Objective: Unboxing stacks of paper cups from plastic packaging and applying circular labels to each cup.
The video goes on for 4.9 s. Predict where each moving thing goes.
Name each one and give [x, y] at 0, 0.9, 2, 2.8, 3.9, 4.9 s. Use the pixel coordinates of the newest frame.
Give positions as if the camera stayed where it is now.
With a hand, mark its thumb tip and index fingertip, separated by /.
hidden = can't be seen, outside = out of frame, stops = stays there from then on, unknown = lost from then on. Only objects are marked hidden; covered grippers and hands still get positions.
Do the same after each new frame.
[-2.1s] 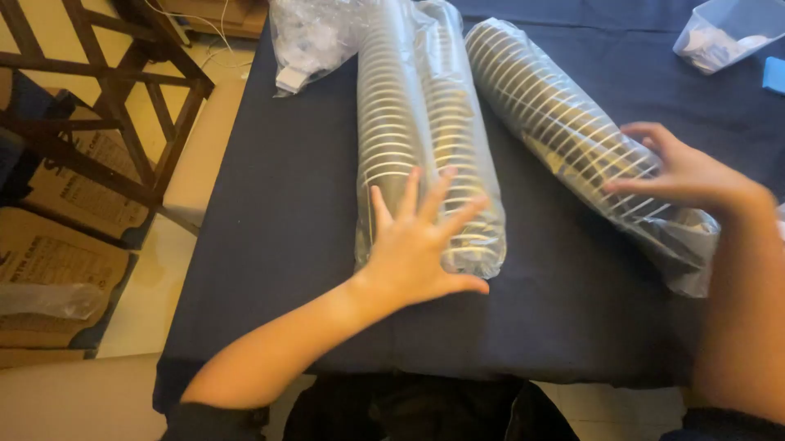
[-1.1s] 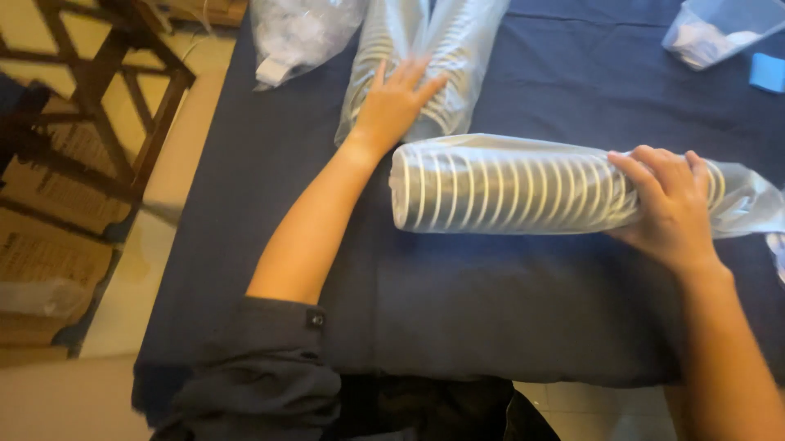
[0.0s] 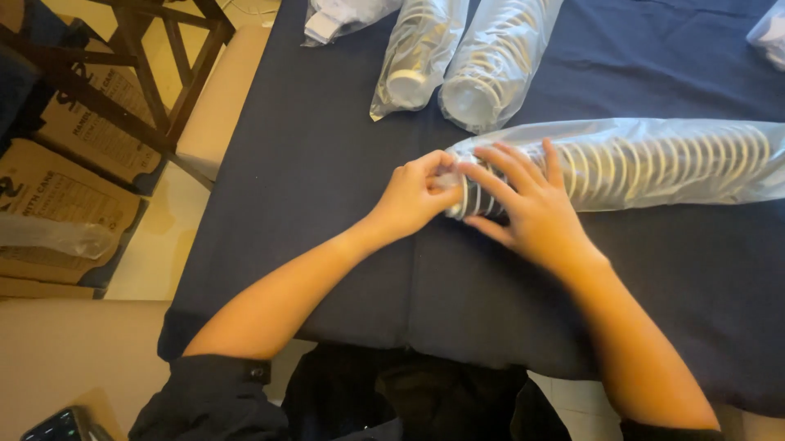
tall stack of black paper cups: [607, 169] [633, 169] [634, 161] [565, 157] [545, 182] [521, 179]
clear plastic sleeve: [613, 165] [626, 168] [611, 163] [578, 156] [558, 181] [528, 180]
left hand: [456, 190]/[457, 178] [478, 211]/[465, 197] [317, 90]/[323, 83] [415, 203]/[442, 120] [488, 205]/[533, 150] [463, 209]/[484, 150]
right hand: [469, 214]/[465, 165] [459, 219]/[463, 183] [492, 233]/[486, 158] [715, 143]/[733, 135] [726, 158]/[750, 160] [713, 167]/[700, 160]

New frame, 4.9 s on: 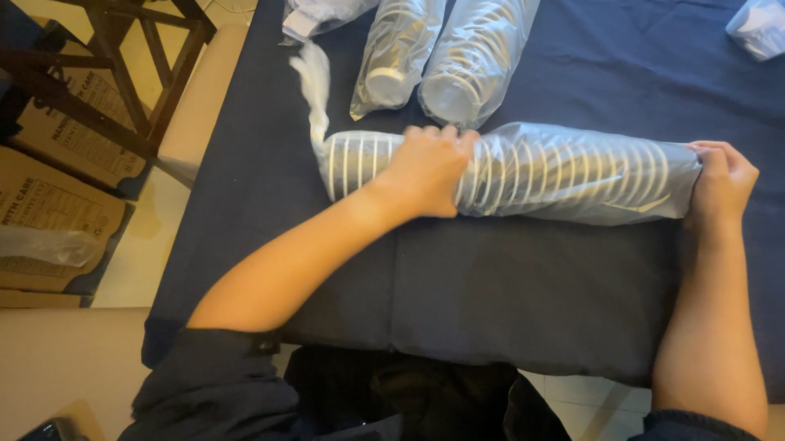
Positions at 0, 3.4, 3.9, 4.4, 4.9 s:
tall stack of black paper cups: [509, 172] [577, 156] [571, 151] [584, 161] [589, 165]
clear plastic sleeve: [515, 172] [520, 145] [539, 147] [522, 149] [528, 155]
left hand: [450, 202]/[469, 141] [263, 101]/[275, 81] [306, 157]/[338, 90] [297, 94]/[314, 99] [331, 138]/[319, 78]

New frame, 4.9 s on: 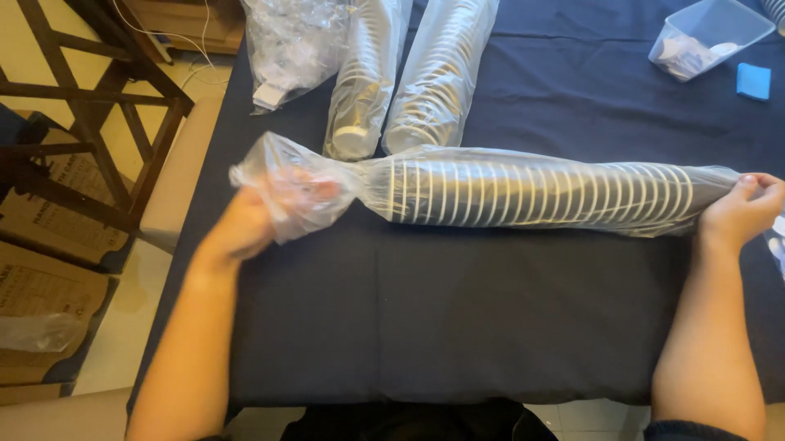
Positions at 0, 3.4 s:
tall stack of black paper cups: [546, 194] [361, 188]
left hand: [301, 198]/[286, 145] [136, 178]/[152, 164]

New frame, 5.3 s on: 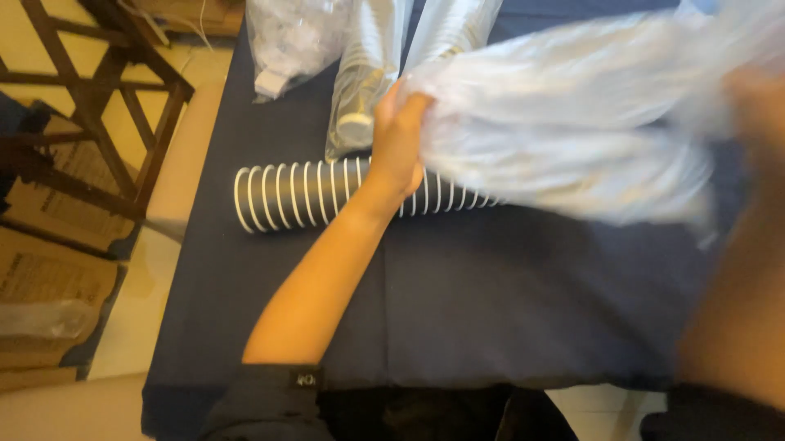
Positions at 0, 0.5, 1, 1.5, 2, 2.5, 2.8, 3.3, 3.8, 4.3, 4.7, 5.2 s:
tall stack of black paper cups: [350, 192] [350, 192] [350, 192] [350, 192] [350, 192] [424, 169] [436, 172] [460, 177] [461, 192] [394, 229] [282, 256] [319, 251]
short stack of black paper cups: hidden hidden hidden hidden hidden hidden hidden hidden hidden hidden [555, 134] [534, 103]
clear plastic sleeve: [570, 123] [534, 130] [572, 158] [497, 147] [684, 124] [614, 22] [632, 77] stops
left hand: [433, 97]/[439, 82] [440, 110]/[458, 83] [431, 113]/[429, 123] [471, 151]/[454, 117] [625, 181]/[602, 112] [509, 210]/[546, 132] [537, 232]/[572, 144] [400, 225]/[431, 141] [388, 242]/[409, 166] [439, 256]/[464, 183] [375, 264]/[364, 193] [404, 266]/[401, 195]

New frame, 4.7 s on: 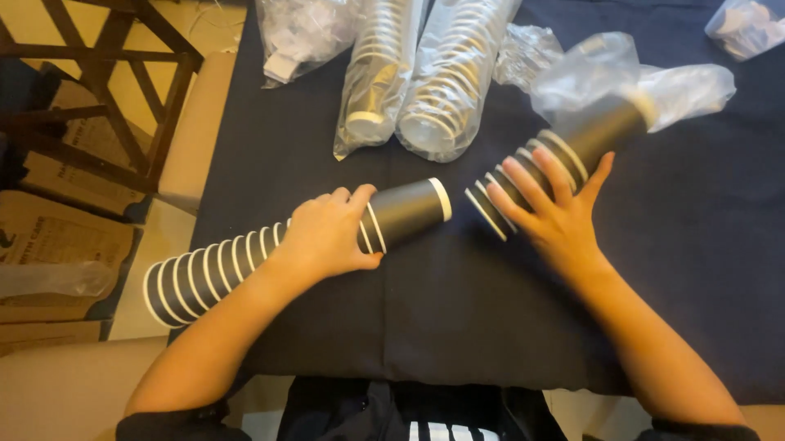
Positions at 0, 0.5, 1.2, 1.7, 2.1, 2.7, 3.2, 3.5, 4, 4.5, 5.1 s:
tall stack of black paper cups: [288, 251] [322, 250] [466, 232] [503, 236] [471, 247] [513, 218] [718, 212] [727, 154] [703, 128] [663, 150] [663, 150]
short stack of black paper cups: [562, 165] [545, 129] [561, 122] [561, 122] [561, 122] [561, 122] [561, 122] [552, 129] [568, 94] [554, 115] [554, 115]
short stack of black paper cups: hidden hidden hidden hidden [763, 167] [627, 136] [627, 136] [627, 136] [638, 88] [618, 117] [618, 117]
clear tub of round labels: outside outside outside outside outside outside outside outside outside outside [668, 292]
left hand: [377, 263]/[370, 192] [405, 267]/[407, 198] [531, 285]/[567, 176] [520, 278]/[538, 192] [507, 283]/[513, 209] [539, 270]/[517, 170] [525, 230]/[487, 164] [548, 195]/[498, 127] [567, 173]/[517, 101] [559, 216]/[546, 157] [605, 292]/[611, 285]
right hand: [514, 196]/[490, 188] [527, 186]/[473, 176] [554, 262]/[547, 220] [583, 252]/[609, 208] [647, 200]/[703, 149] [575, 233]/[666, 171] [614, 235]/[726, 204] [638, 186]/[765, 149] [652, 169]/[772, 132] outside [636, 340]/[630, 325]

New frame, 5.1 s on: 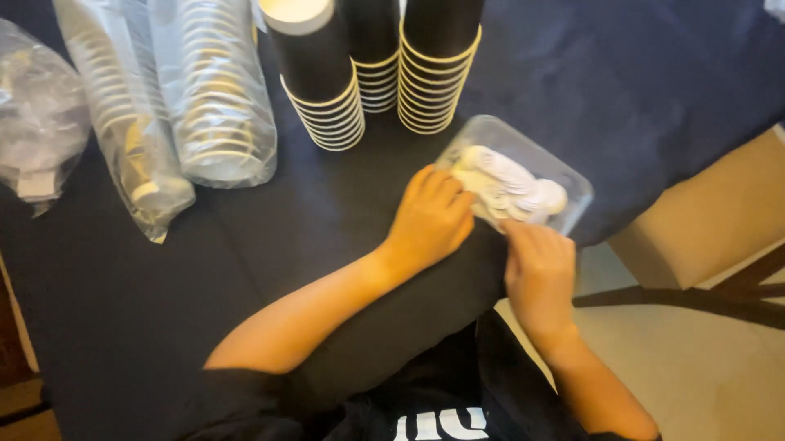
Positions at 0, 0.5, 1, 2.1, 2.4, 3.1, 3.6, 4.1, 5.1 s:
short stack of black paper cups: [316, 71] [316, 71] [316, 71] [316, 71] [316, 71] [316, 71] [324, 85] [300, 185] [339, 158]
clear tub of round labels: [513, 181] [309, 238] [258, 267] [273, 244] [260, 248] [136, 296] stops
round white label: hidden hidden hidden [301, 243] [278, 243] [260, 274] [258, 272] [242, 268] hidden
left hand: [469, 210]/[469, 201] [320, 276]/[318, 271] [287, 260]/[272, 243] [316, 263]/[308, 259] [304, 263]/[296, 265] [282, 256]/[258, 234] [285, 243]/[270, 225] [330, 236]/[245, 187] [289, 208]/[194, 172]
right hand: [515, 235]/[503, 226] [372, 259]/[355, 262] [316, 252]/[291, 219] [310, 229]/[304, 215] [297, 227]/[294, 223] [280, 244]/[272, 237] [300, 94]/[361, 21] [287, 250]/[294, 144] [330, 242]/[311, 150]

